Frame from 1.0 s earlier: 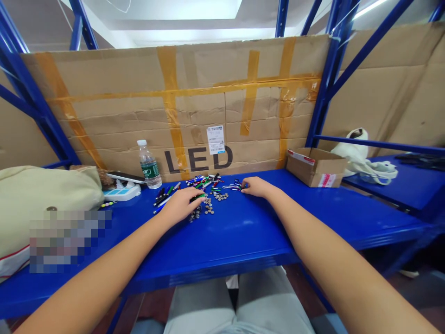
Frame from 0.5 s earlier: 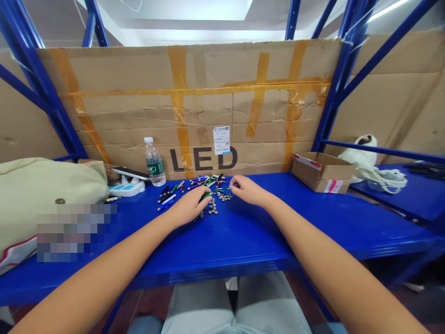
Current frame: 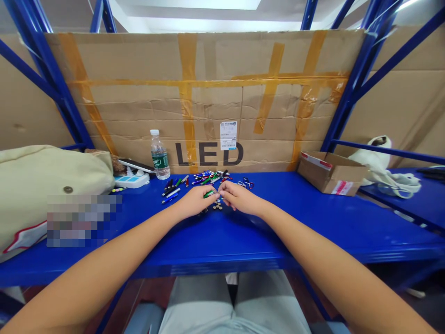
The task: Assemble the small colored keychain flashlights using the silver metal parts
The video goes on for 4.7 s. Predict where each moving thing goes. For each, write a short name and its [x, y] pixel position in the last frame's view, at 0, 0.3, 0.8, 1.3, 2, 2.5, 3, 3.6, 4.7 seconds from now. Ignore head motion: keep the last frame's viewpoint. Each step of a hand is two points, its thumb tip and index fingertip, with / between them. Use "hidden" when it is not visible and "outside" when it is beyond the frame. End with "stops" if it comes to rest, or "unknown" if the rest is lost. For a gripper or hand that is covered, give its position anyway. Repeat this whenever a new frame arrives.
green keychain flashlight: [209, 194] [209, 195] [208, 190] [210, 192] [218, 186] [219, 188] [218, 174] hidden hidden
dark keychain flashlight: hidden hidden hidden hidden hidden hidden hidden [187, 179] [199, 193]
left hand: [220, 194]/[214, 200] [220, 196]/[216, 202] [217, 190]/[211, 197] [219, 193]/[215, 199] [218, 194]/[221, 184] [217, 194]/[222, 186] [217, 172]/[218, 168] [188, 184]/[186, 184] [205, 200]/[207, 194]
right hand: [221, 193]/[221, 195] [220, 192]/[218, 193] [218, 198]/[221, 193] [221, 194]/[223, 197] [222, 189]/[224, 194] [221, 194]/[226, 201] [229, 205]/[233, 208] [229, 205]/[235, 207] [219, 208]/[220, 207]

